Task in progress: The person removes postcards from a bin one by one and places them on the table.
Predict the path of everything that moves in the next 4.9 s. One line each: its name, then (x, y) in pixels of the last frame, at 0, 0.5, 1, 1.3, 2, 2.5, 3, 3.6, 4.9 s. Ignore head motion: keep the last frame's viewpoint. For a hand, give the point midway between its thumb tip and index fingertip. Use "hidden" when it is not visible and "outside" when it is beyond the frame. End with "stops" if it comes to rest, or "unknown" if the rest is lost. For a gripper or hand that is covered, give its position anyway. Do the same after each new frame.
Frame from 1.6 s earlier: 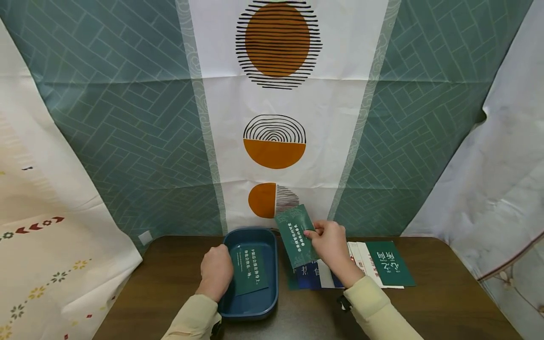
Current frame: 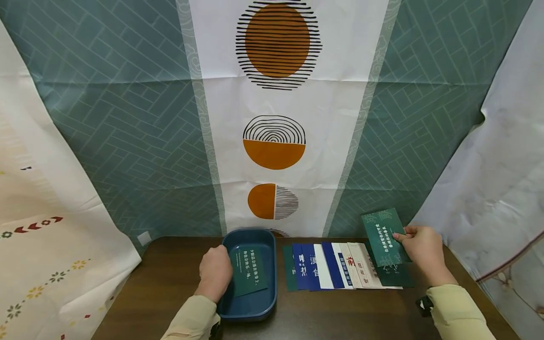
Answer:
green postcard with white text: (386, 237) (397, 255) (397, 259) (396, 261) stops
right hand: (397, 235) (408, 255) (406, 258) (405, 262) (406, 266) (405, 258) (344, 227) (273, 238) (243, 265)

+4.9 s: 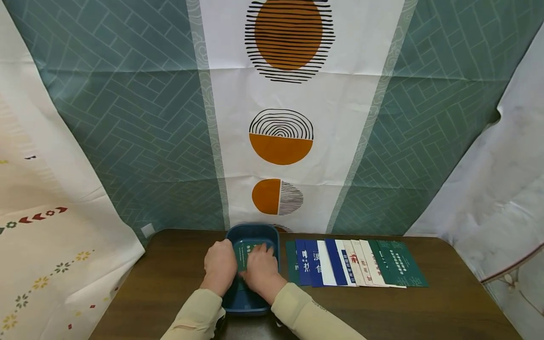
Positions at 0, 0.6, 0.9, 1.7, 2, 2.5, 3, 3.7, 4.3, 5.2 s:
green postcard with white text: (247, 259) (247, 259) (248, 258) (250, 257) (251, 255) (261, 243) (287, 232) (334, 223) (369, 230) (414, 249)
right hand: (246, 261) (247, 268) (249, 268) (255, 254) (256, 249) (268, 239) (296, 229) (345, 222) (383, 231) (429, 253)

